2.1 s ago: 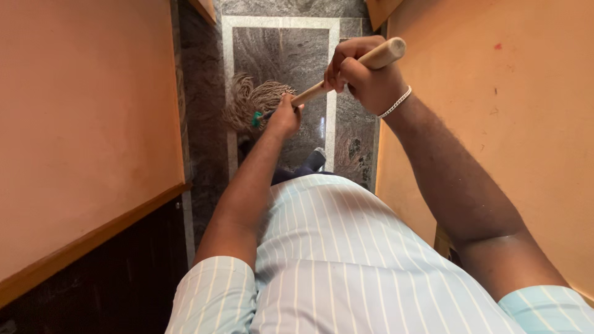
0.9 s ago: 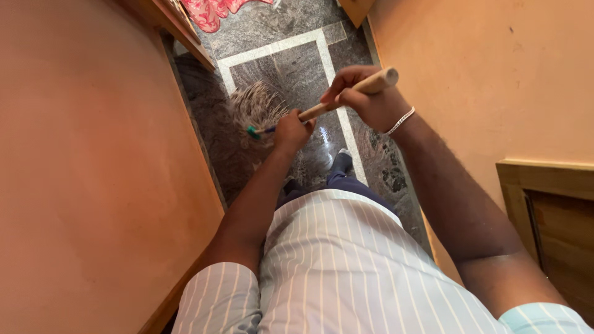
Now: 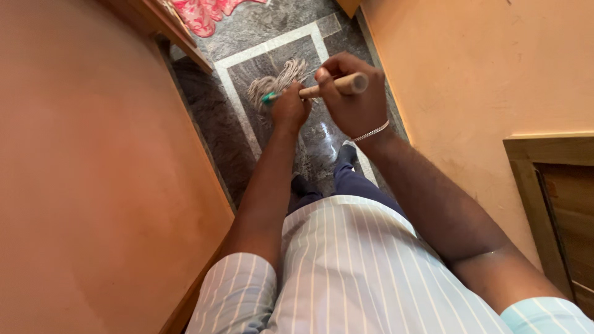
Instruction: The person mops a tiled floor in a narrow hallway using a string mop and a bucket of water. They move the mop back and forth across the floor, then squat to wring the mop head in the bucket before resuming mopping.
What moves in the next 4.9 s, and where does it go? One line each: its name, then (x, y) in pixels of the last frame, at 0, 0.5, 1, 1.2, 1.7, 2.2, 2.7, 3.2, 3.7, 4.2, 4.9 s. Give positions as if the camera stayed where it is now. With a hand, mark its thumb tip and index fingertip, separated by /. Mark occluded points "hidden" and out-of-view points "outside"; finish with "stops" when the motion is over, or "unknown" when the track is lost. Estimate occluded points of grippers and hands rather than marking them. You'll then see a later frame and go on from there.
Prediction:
string mop with wooden handle: (299, 94) (295, 123) (419, 119) (457, 116) (391, 138) (348, 176) (387, 171) (331, 235) (359, 234) (419, 195) (316, 253)
left hand: (309, 98)/(305, 95) (318, 129)/(299, 118) (423, 112)/(426, 111) (441, 115)/(443, 112) (375, 138)/(371, 134) (335, 167)/(325, 163) (365, 147)/(373, 140) (323, 208)/(312, 208) (352, 200)/(347, 198) (409, 184)/(408, 173) (311, 228)/(310, 223)
right hand: (321, 72)/(324, 75) (311, 101)/(319, 100) (489, 116)/(490, 114) (548, 110)/(546, 111) (472, 127)/(468, 128) (413, 177)/(408, 178) (447, 225)/(438, 219) (378, 282)/(374, 283) (408, 296)/(410, 302) (450, 257)/(442, 254) (364, 297)/(362, 302)

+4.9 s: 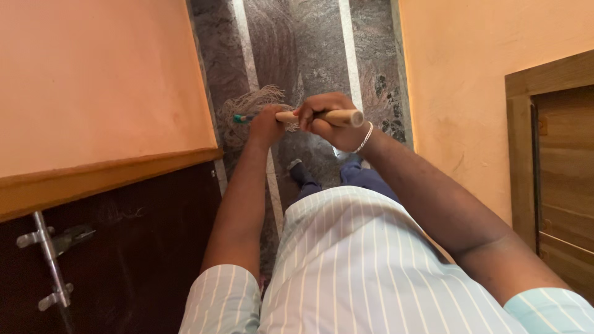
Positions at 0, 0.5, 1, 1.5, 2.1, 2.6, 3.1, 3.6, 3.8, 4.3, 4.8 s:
string mop with wooden handle: (279, 117) (362, 129) (480, 149) (374, 171) (399, 179) (428, 191) (309, 253) (302, 268) (324, 253) (286, 245) (262, 290)
left hand: (284, 119)/(284, 115) (371, 134)/(365, 132) (459, 153)/(461, 146) (355, 164)/(352, 155) (381, 162)/(372, 156) (407, 168)/(400, 162) (310, 227)/(301, 219) (335, 234)/(332, 220) (334, 217)/(331, 207) (294, 214)/(287, 203) (270, 251)/(265, 249)
right hand: (313, 124)/(310, 127) (400, 164)/(396, 164) (550, 182)/(543, 180) (440, 191)/(432, 192) (478, 212)/(473, 219) (462, 258)/(458, 256) (335, 300)/(326, 302) outside outside (295, 311)/(312, 310) outside/(264, 333)

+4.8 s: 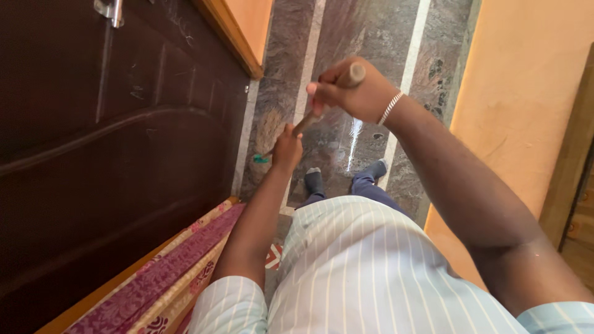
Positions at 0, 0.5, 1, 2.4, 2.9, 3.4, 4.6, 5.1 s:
string mop with wooden handle: (295, 133) (302, 96) (404, 127) (493, 226) (518, 281) (413, 227) (430, 290) (290, 258)
left hand: (300, 134)/(295, 131) (311, 93)/(308, 89) (404, 135)/(398, 127) (461, 212)/(466, 202) (484, 261)/(483, 257) (391, 213)/(391, 204) (415, 273)/(416, 265) (296, 235)/(295, 231)
right hand: (308, 87)/(318, 104) (296, 115)/(319, 122) (485, 104)/(473, 124) (571, 301)/(551, 292) outside (474, 285)/(460, 281) outside (322, 320)/(315, 312)

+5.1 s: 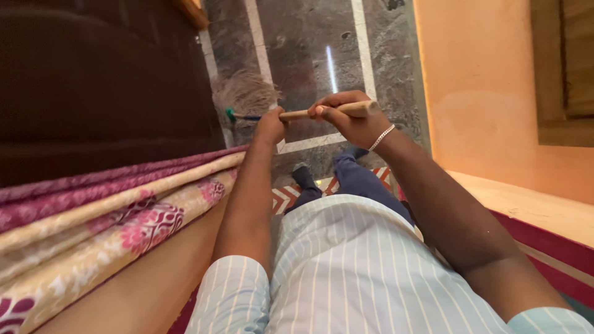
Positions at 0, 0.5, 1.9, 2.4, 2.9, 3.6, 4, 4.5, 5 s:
string mop with wooden handle: (281, 116) (353, 120) (348, 166) (378, 176) (475, 196) (392, 245) (330, 249) (403, 276) outside
left hand: (287, 119)/(285, 116) (357, 120)/(354, 119) (342, 162)/(333, 156) (368, 166)/(362, 161) (464, 201)/(463, 186) (383, 235)/(387, 225) (326, 233)/(330, 220) (395, 250)/(395, 242) (454, 307)/(459, 295)
right hand: (321, 110)/(314, 113) (394, 118)/(389, 125) (405, 176)/(395, 176) (452, 195)/(439, 191) (525, 242)/(518, 237) (442, 280)/(428, 271) (383, 275)/(374, 277) outside/(466, 325) outside

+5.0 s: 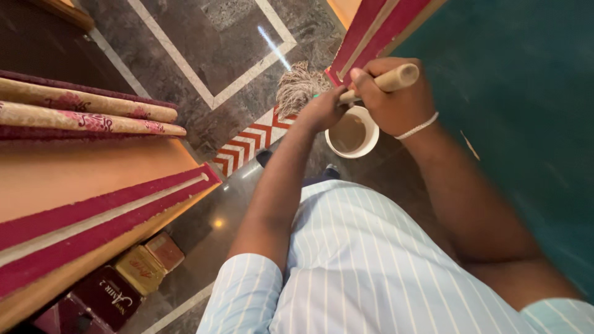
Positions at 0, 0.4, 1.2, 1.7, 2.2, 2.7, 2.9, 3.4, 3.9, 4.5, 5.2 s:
string mop with wooden handle: (340, 97) (285, 137) (285, 137) (306, 108) (244, 128) (199, 157) (220, 144) (298, 115) (272, 133) (240, 166) (224, 150)
left hand: (349, 108)/(350, 95) (286, 144)/(282, 132) (299, 128)/(298, 122) (319, 110)/(320, 107) (258, 127)/(256, 122) (220, 143)/(215, 141) (251, 130)/(245, 130) (331, 122)/(337, 106) (297, 140)/(299, 121) (263, 159)/(256, 156) (252, 142)/(253, 135)
right hand: (354, 71)/(354, 82) (299, 121)/(308, 134) (292, 133)/(295, 134) (297, 152)/(299, 148) (260, 141)/(262, 144) (192, 172)/(189, 172) (214, 150)/(210, 152) (275, 146)/(281, 143) (262, 148)/(262, 146) (249, 160)/(245, 163) (221, 160)/(225, 160)

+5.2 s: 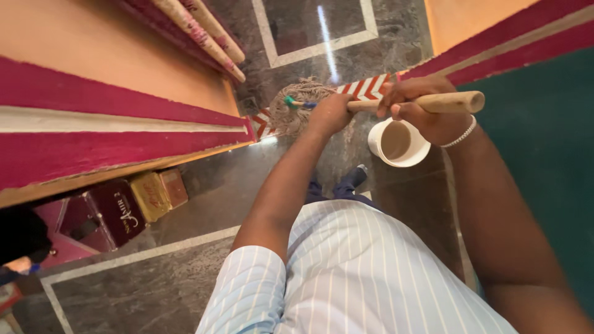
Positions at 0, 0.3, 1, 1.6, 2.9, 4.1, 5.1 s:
string mop with wooden handle: (347, 106) (298, 98) (288, 92) (405, 108) (384, 96) (465, 33) (359, 139)
left hand: (354, 111)/(355, 105) (303, 99)/(304, 99) (291, 90)/(289, 92) (413, 112)/(403, 116) (398, 100)/(393, 89) (436, 61)/(442, 50) (349, 138)/(346, 131)
right hand: (392, 110)/(391, 113) (333, 100)/(337, 106) (309, 120)/(308, 116) (460, 126)/(456, 122) (457, 86)/(452, 91) (458, 26)/(462, 36) (426, 171)/(418, 180)

